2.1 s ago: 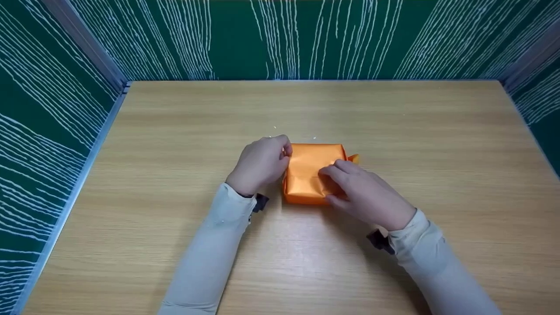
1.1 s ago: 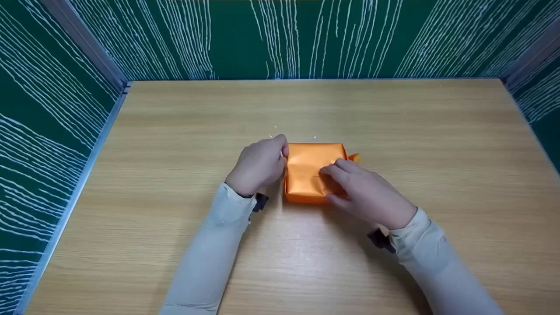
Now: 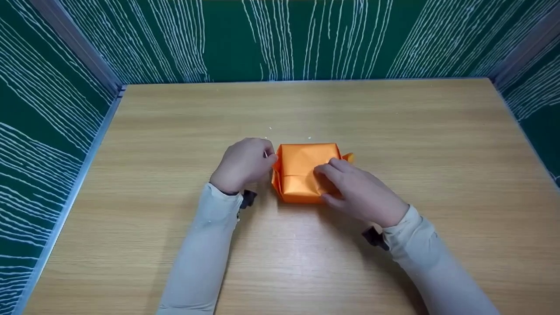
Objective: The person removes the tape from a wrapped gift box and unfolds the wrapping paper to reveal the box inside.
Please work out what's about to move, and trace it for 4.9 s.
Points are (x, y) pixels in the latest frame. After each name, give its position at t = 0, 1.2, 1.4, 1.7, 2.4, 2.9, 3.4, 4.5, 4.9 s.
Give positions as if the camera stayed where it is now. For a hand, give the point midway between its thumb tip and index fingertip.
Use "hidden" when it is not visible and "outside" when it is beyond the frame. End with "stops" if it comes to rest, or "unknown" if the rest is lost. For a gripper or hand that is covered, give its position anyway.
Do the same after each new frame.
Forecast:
left hand: (285, 158) (321, 180) (323, 181) stops

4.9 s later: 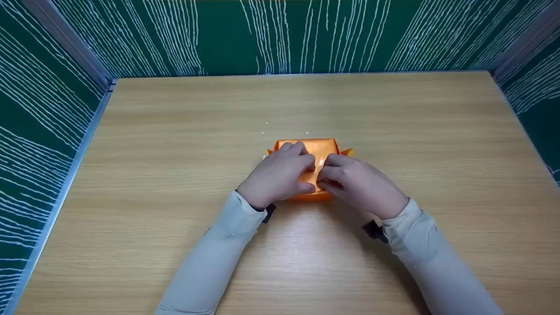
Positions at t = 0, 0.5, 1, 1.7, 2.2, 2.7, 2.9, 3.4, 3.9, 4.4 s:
left hand: (325, 179) (324, 179) (323, 179) (323, 178) (324, 174) (319, 168) (306, 160) (299, 157) (316, 152) (313, 155)
right hand: (330, 184) (335, 174) (337, 172) (338, 167) (343, 168) (345, 173) (343, 179) (339, 176) (340, 171) (342, 162)

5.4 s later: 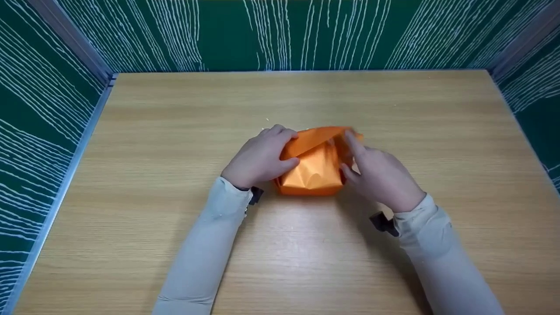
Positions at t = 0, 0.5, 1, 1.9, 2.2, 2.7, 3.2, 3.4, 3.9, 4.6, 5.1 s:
orange wrapping paper with yellow underside: (313, 162) (313, 161) (313, 163) (312, 165) (312, 165) (312, 165) (312, 164) (312, 164) (309, 151) stops
left hand: (310, 147) (311, 147) (315, 149) (290, 150) (289, 151) (279, 157) (276, 163) (274, 164) (272, 167) (291, 145) (292, 163)
right hand: (351, 151) (344, 154) (327, 168) (324, 177) (324, 177) (326, 177) (325, 177) (325, 176) (326, 176) (327, 177) (355, 146)

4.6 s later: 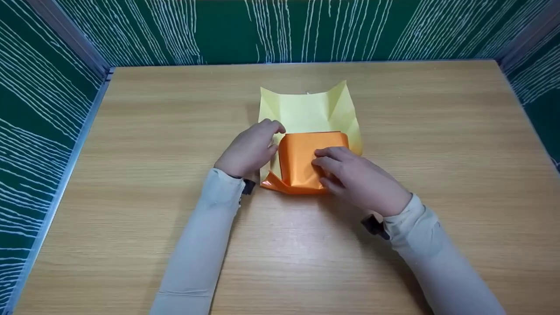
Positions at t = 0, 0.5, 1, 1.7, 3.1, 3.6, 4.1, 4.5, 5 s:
orange wrapping paper with yellow underside: (310, 144) (310, 144) (309, 144) (310, 143) (313, 144) (315, 150) (315, 150) (312, 148) (317, 160)
left hand: (292, 139) (292, 158) (292, 160) (284, 151) (283, 154) (289, 153) (286, 152) (284, 159) (277, 178)
right hand: (328, 172) (357, 140) (365, 147) (359, 141) (358, 147) (366, 167) (358, 173) (356, 164) (355, 167)

